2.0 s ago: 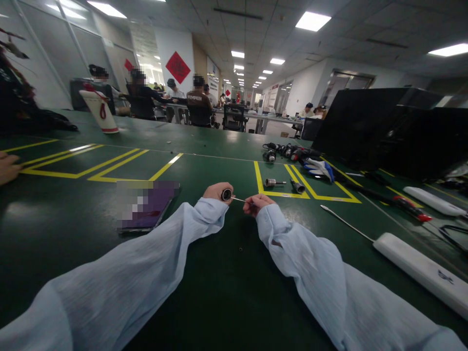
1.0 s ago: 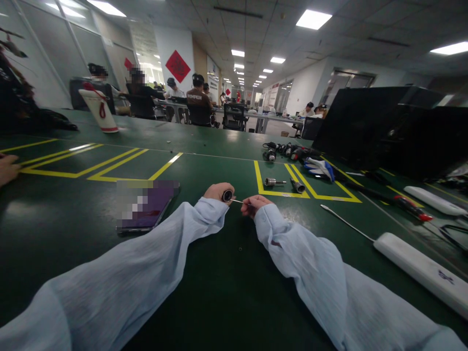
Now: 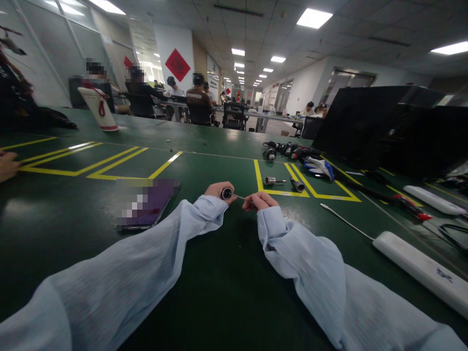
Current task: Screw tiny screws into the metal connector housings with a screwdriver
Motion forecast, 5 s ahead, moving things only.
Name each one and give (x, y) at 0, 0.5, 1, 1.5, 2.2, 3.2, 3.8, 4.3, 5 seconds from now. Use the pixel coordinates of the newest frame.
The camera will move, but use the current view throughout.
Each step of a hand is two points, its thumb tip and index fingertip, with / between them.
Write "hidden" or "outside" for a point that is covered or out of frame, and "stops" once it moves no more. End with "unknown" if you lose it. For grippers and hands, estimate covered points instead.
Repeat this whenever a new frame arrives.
metal connector housing: (227, 193) (228, 196) (228, 195) (229, 196) (230, 196) (227, 194) (228, 197) (226, 195) (193, 184)
left hand: (237, 199)/(232, 196) (236, 201)/(233, 198) (237, 200)/(232, 197) (236, 201)/(233, 199) (237, 203)/(234, 196) (238, 201)/(233, 198) (234, 200)/(233, 199) (235, 199)/(231, 196) (201, 189)/(199, 184)

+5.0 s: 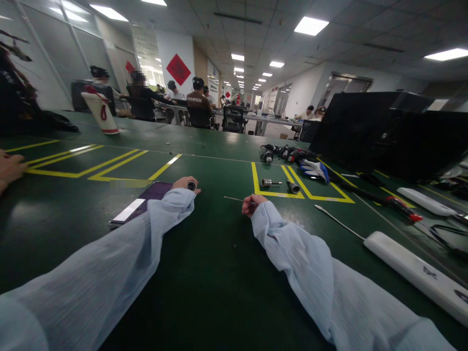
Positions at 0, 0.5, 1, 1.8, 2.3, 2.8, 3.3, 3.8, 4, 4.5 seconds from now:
purple-handled screwdriver: (243, 200) (243, 200) (249, 204) (251, 213) stops
metal connector housing: (191, 186) (161, 190) (221, 202) (233, 209) stops
purple smartphone: (142, 203) (104, 207) (111, 209) stops
left hand: (199, 191)/(196, 186) (171, 194)/(168, 190) (227, 207)/(225, 204) (239, 212)/(237, 210) stops
right hand: (249, 196)/(247, 200) (249, 195)/(247, 200) (255, 197)/(252, 204) (253, 209)/(250, 217) (256, 204)/(256, 213) (254, 207)/(254, 216) (256, 206)/(254, 214) (255, 208)/(253, 218) (256, 205)/(255, 214) (253, 207)/(251, 216)

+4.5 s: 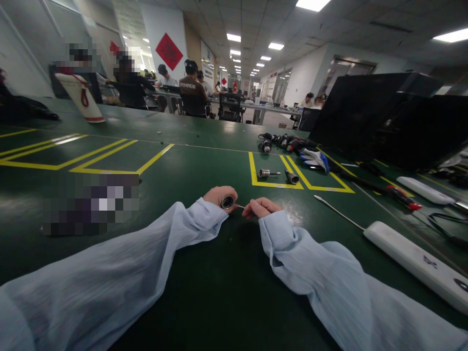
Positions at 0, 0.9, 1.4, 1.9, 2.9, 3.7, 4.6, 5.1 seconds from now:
purple-handled screwdriver: (247, 209) (251, 205) (259, 202) (288, 178) (277, 200) (258, 223) (291, 212) (280, 224)
metal connector housing: (227, 202) (224, 197) (226, 201) (220, 210) (202, 236) hidden hidden (220, 245)
metal connector housing: (292, 177) (292, 177) (292, 177) (292, 178) (272, 201) (245, 231) (241, 225) (233, 210)
left hand: (237, 206)/(233, 204) (239, 205)/(231, 201) (238, 203)/(238, 206) (223, 229)/(223, 235) (224, 235)/(227, 219) (242, 245)/(253, 221) (238, 235)/(249, 218) (237, 209)/(231, 198)
right hand: (249, 200)/(246, 210) (257, 195)/(257, 206) (268, 187)/(267, 202) (297, 170)/(295, 178) (261, 204)/(278, 199) (249, 245)/(251, 236) (278, 207)/(272, 204) (265, 215)/(267, 232)

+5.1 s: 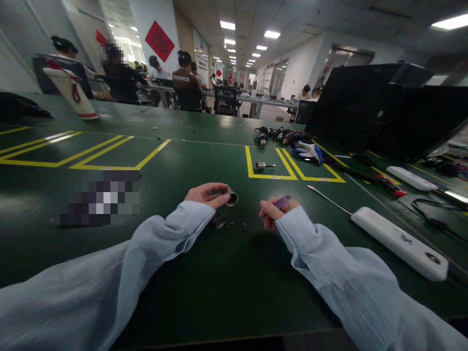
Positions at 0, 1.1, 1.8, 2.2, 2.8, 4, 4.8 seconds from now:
purple-handled screwdriver: (272, 208) (267, 212) (258, 224) (257, 224) (272, 208) (267, 216) (265, 212)
right hand: (259, 200)/(260, 216) (255, 209)/(251, 212) (242, 221)/(239, 224) (241, 222)/(238, 223) (262, 199)/(261, 217) (255, 214)/(252, 223) (252, 203)/(254, 218)

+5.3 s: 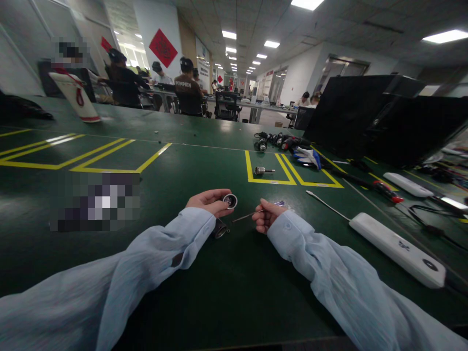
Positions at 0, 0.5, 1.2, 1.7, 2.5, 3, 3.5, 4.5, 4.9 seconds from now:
purple-handled screwdriver: (262, 211) (266, 215) (259, 226) (257, 219) (263, 212) (263, 224) (256, 241) (263, 235) (263, 234)
left hand: (233, 204)/(230, 192) (235, 206)/(231, 193) (234, 203)/(232, 197) (231, 201)/(228, 194) (230, 205)/(229, 192) (236, 209)/(232, 199) (233, 209)/(234, 204) stops
right hand: (259, 198)/(256, 210) (252, 211)/(249, 211) (245, 225)/(239, 223) (247, 211)/(245, 223) (262, 199)/(258, 212) (251, 222)/(244, 224) (243, 237)/(237, 233) (249, 232)/(243, 231) (249, 231)/(243, 230)

